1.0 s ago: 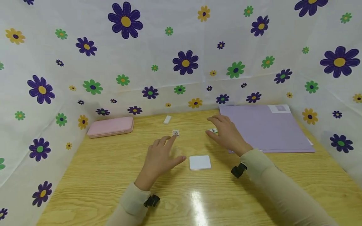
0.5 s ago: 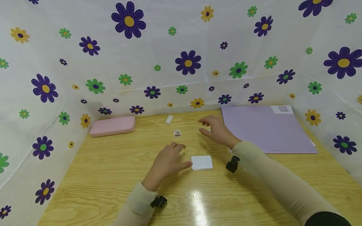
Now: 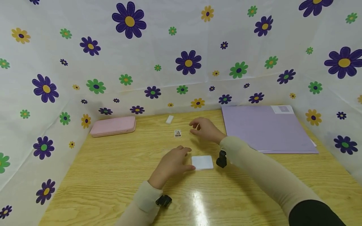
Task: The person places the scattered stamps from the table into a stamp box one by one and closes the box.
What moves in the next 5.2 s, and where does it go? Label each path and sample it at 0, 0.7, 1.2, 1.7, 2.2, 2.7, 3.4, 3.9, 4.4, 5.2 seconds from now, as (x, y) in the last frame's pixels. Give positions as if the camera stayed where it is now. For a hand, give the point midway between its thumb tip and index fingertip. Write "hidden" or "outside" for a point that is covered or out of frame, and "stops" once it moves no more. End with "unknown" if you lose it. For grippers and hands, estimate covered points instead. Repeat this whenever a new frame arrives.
brown picture stamp: (178, 133) (178, 133) (177, 133) (178, 133) (179, 132) (182, 128) (195, 130) (199, 135) (200, 144) (197, 155)
right hand: (191, 128) (182, 130) (180, 131) (181, 131) (182, 129) (185, 125) (198, 127) (202, 132) (202, 140) (199, 150)

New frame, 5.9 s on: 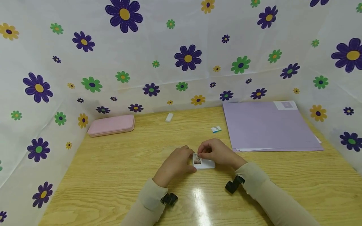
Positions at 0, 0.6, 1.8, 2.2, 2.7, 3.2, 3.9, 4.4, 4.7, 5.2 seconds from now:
right hand: (199, 154) (198, 156) (198, 156) (200, 152) (203, 144) (208, 130) (213, 122) (215, 123) (216, 125) (216, 127)

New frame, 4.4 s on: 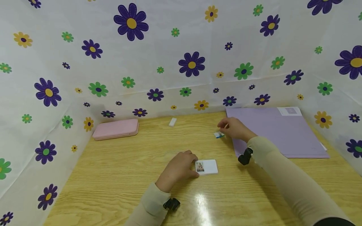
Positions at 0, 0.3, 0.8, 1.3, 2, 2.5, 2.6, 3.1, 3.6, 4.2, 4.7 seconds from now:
white, blue and green stamp: (219, 134) (219, 134) (218, 135) (218, 135) (219, 133) (219, 134) (219, 134) (219, 136) (216, 138) (216, 142) (215, 142)
right hand: (218, 128) (219, 129) (219, 132) (220, 133) (220, 131) (220, 130) (220, 131) (219, 133) (217, 135) stops

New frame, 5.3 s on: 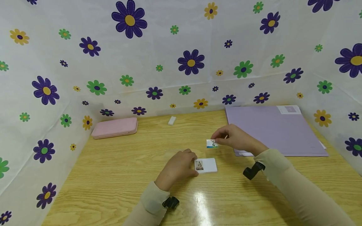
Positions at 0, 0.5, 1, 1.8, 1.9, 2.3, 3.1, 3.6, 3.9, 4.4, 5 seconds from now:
white, blue and green stamp: (212, 144) (210, 151) (210, 158) (210, 164) stops
left hand: (198, 165) (198, 165) (198, 165) (198, 165) (198, 165) (198, 165) (196, 163) (188, 158) (184, 156) (177, 154) (171, 154)
right hand: (213, 139) (211, 146) (211, 154) (209, 159) (209, 160) (209, 160) (207, 154) (197, 150) (192, 149) (186, 151) (183, 153)

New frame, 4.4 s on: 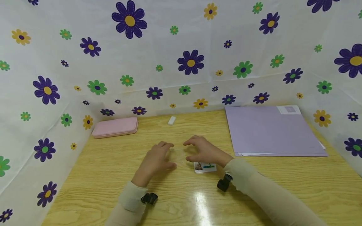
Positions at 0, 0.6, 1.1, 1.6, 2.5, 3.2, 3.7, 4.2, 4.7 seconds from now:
clear plastic box lid: (176, 155) (176, 155) (175, 155) (175, 155) (184, 155) (197, 157) (204, 162) (205, 164) (205, 164)
left hand: (176, 154) (171, 154) (171, 156) (171, 156) (179, 155) (192, 157) (197, 160) (198, 163) (198, 164)
right hand: (186, 150) (182, 153) (181, 155) (183, 154) (192, 153) (205, 155) (211, 159) (212, 163) (212, 164)

